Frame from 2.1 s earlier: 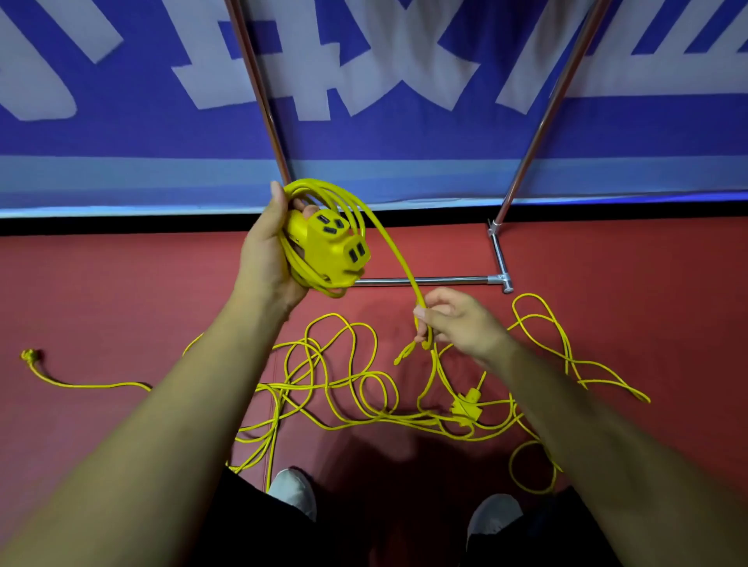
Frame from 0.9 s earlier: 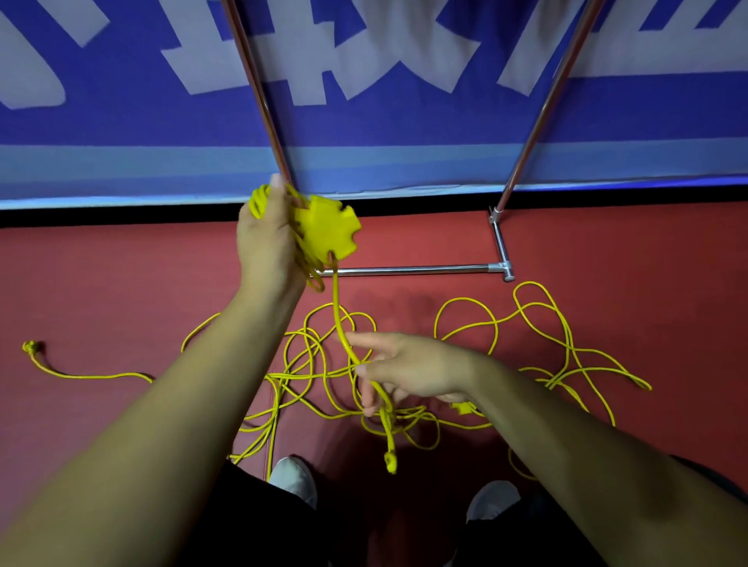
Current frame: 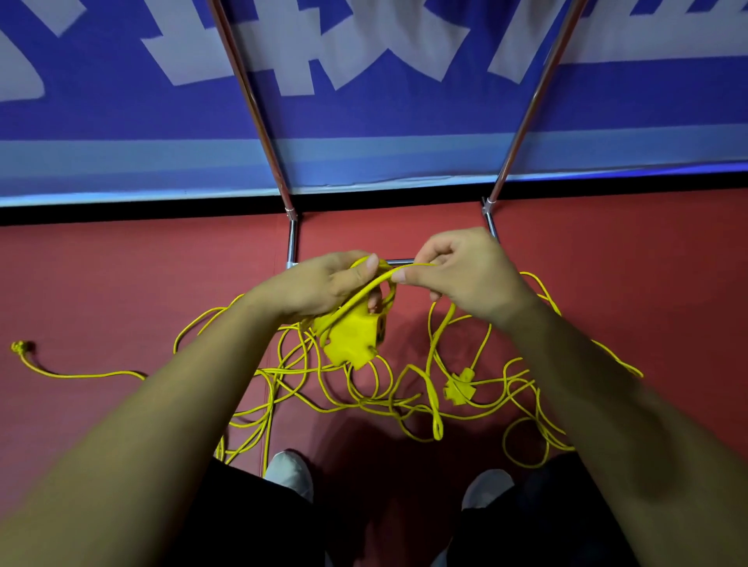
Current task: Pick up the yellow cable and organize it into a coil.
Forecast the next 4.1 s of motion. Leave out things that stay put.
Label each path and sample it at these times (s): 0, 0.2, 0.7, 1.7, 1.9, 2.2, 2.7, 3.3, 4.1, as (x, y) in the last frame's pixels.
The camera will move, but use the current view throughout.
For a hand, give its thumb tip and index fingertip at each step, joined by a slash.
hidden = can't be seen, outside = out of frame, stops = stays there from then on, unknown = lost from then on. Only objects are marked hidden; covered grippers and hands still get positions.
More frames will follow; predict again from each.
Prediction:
yellow extension cord with multi-socket head: (351, 325) (353, 335) (362, 293) (377, 250) (397, 265) (398, 314) (401, 268) (402, 301) (404, 284)
left hand: (387, 258)/(381, 294) (393, 324)/(380, 305) (368, 254)/(374, 250) (359, 219)/(360, 214) (372, 240)/(378, 225) (394, 291)/(385, 283) (389, 233)/(383, 237) (391, 268)/(391, 293) (403, 296)/(408, 271)
right hand: (392, 273)/(414, 275) (392, 278)/(418, 274) (417, 247)/(413, 258) (403, 239)/(388, 237) (418, 242)/(404, 242) (409, 283)/(400, 285) (426, 221)/(402, 250) (414, 254)/(395, 251) (445, 204)/(421, 248)

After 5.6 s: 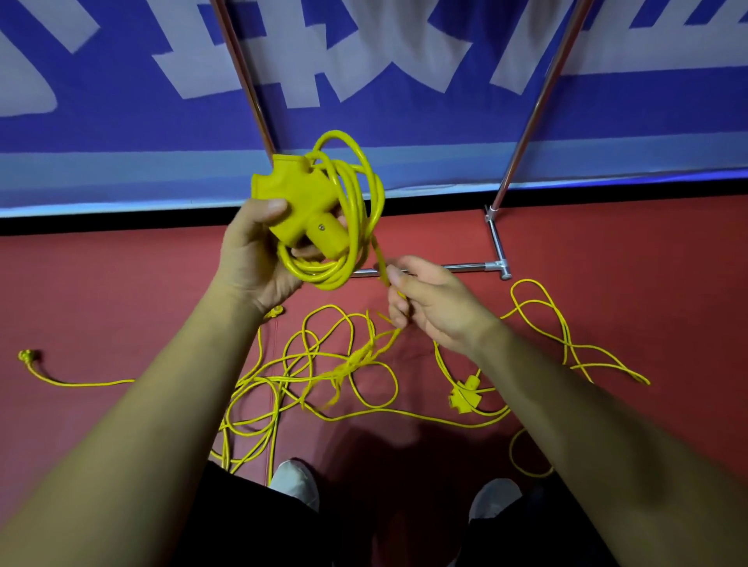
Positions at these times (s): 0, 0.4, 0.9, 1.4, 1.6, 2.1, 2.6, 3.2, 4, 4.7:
yellow extension cord with multi-socket head: (318, 210) (316, 227) (291, 243) (337, 240) (332, 241) (305, 219) (316, 232) (320, 228) (288, 215) (401, 324)
left hand: (298, 200)/(339, 184) (314, 220)/(313, 220) (288, 231)/(286, 234) (326, 237)/(337, 220) (320, 234)/(331, 222) (295, 210)/(311, 203) (311, 222)/(314, 218) (319, 222)/(325, 218) (314, 225)/(285, 221) (411, 313)/(411, 310)
right hand: (386, 273)/(381, 277) (405, 284)/(409, 297) (441, 311)/(439, 321) (439, 327)/(422, 314) (432, 326)/(420, 326) (441, 333)/(412, 323) (432, 295)/(448, 314) (451, 291)/(457, 301) (373, 359)/(364, 362) (436, 274)/(417, 283)

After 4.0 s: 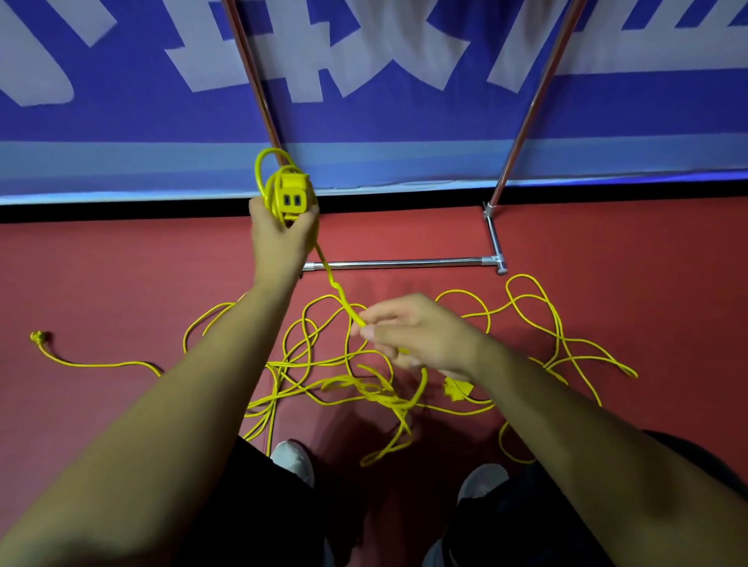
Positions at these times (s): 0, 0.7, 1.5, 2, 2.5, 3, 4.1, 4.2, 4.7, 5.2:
yellow extension cord with multi-socket head: (288, 196) (390, 300) (413, 311) (388, 297) (374, 251) (367, 232) (319, 194) (321, 194) (399, 237) (389, 309)
left hand: (312, 209)/(286, 205) (402, 293)/(402, 290) (409, 337)/(410, 303) (389, 289)/(400, 273) (366, 234)/(388, 228) (365, 223)/(379, 224) (328, 197)/(327, 178) (332, 197)/(331, 179) (398, 273)/(381, 245) (417, 298)/(411, 295)
right hand: (363, 330)/(354, 333) (422, 252)/(404, 261) (417, 275)/(409, 284) (441, 248)/(446, 254) (446, 267)/(444, 276) (438, 258)/(432, 276) (389, 293)/(388, 296) (385, 296)/(377, 300) (381, 315)/(385, 323) (409, 297)/(419, 287)

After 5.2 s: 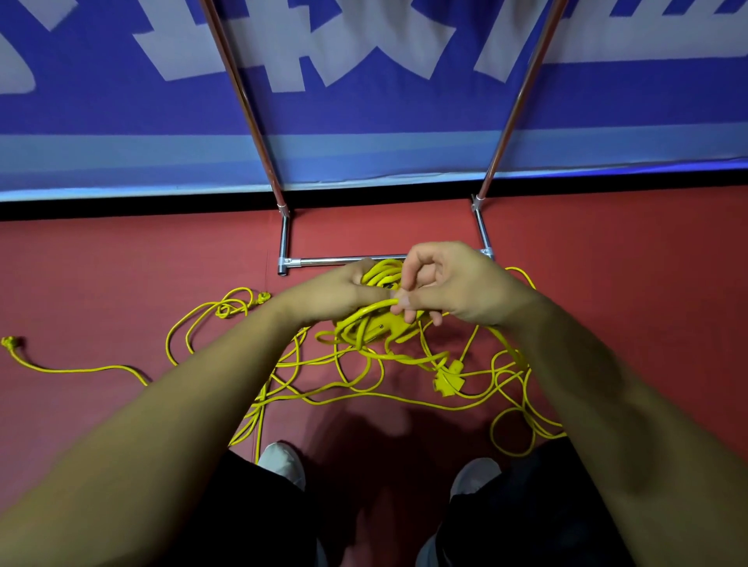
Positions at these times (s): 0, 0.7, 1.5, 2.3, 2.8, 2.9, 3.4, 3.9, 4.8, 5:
yellow extension cord with multi-socket head: (376, 309) (371, 260) (324, 252) (317, 275) (314, 255) (309, 252) (325, 232) (305, 224) (260, 180) (280, 180)
left hand: (406, 297)/(400, 293) (374, 287)/(353, 258) (321, 239)/(339, 227) (300, 263)/(333, 252) (311, 244)/(331, 231) (310, 243)/(324, 233) (314, 201)/(338, 205) (299, 199)/(318, 202) (264, 179)/(261, 167) (299, 196)/(268, 190)
right hand: (398, 296)/(407, 286) (418, 315)/(413, 302) (480, 260)/(475, 248) (445, 324)/(443, 318) (402, 234)/(396, 271) (418, 225)/(405, 240) (401, 252)/(405, 267) (355, 280)/(378, 248) (342, 322)/(326, 308) (342, 331)/(327, 322)

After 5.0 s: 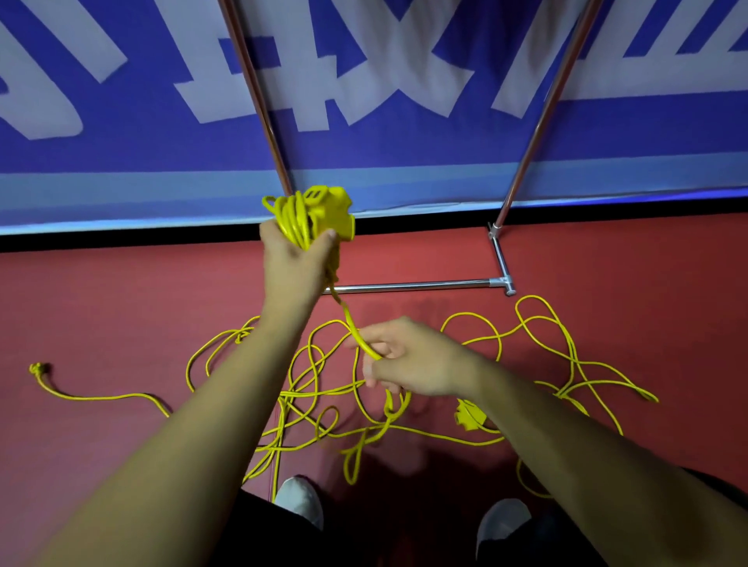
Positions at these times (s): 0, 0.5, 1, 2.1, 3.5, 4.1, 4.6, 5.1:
yellow extension cord with multi-socket head: (313, 220) (388, 314) (370, 283) (383, 279) (408, 299) (401, 243) (415, 273) (417, 318)
left hand: (330, 234)/(300, 228) (401, 321)/(375, 302) (375, 277)/(386, 265) (386, 276)/(390, 252) (398, 300)/(405, 269) (391, 254)/(388, 226) (403, 301)/(395, 252) (410, 346)/(411, 292)
right hand: (373, 368)/(357, 358) (436, 274)/(426, 277) (468, 271)/(470, 270) (401, 280)/(409, 250) (445, 254)/(438, 271) (404, 272)/(413, 255) (433, 294)/(427, 270) (432, 323)/(434, 311)

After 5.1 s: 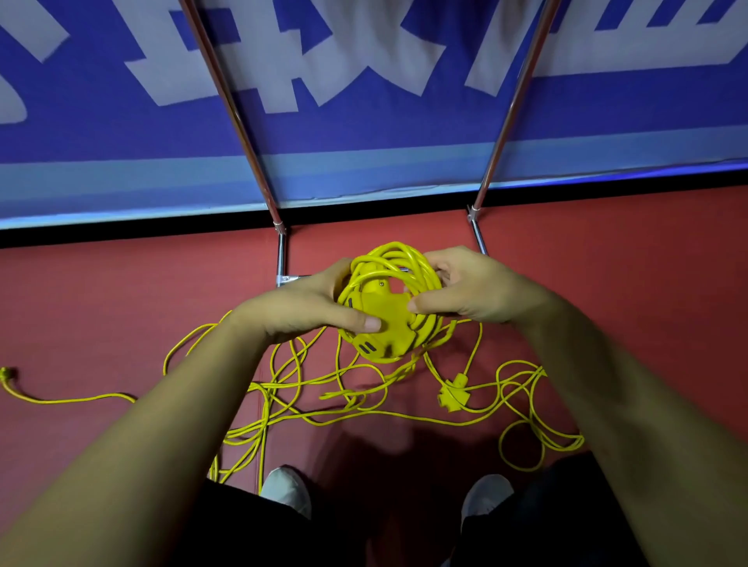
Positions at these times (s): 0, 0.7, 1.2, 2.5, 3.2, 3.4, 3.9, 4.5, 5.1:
yellow extension cord with multi-socket head: (389, 304) (372, 297) (349, 304) (310, 220) (309, 226) (297, 229) (295, 236) (353, 291) (312, 283)
left hand: (381, 333)/(385, 277) (383, 274)/(376, 265) (370, 302)/(351, 279) (280, 201)/(282, 205) (285, 193)/(265, 158) (278, 199)/(273, 185) (324, 244)/(335, 240) (387, 305)/(363, 311) (312, 236)/(296, 248)
right hand: (404, 309)/(407, 296) (388, 286)/(393, 271) (425, 276)/(423, 285) (389, 282)/(376, 291) (379, 323)/(368, 323) (370, 345)/(362, 339) (358, 338)/(354, 344) (392, 296)/(409, 307) (474, 280)/(452, 276)

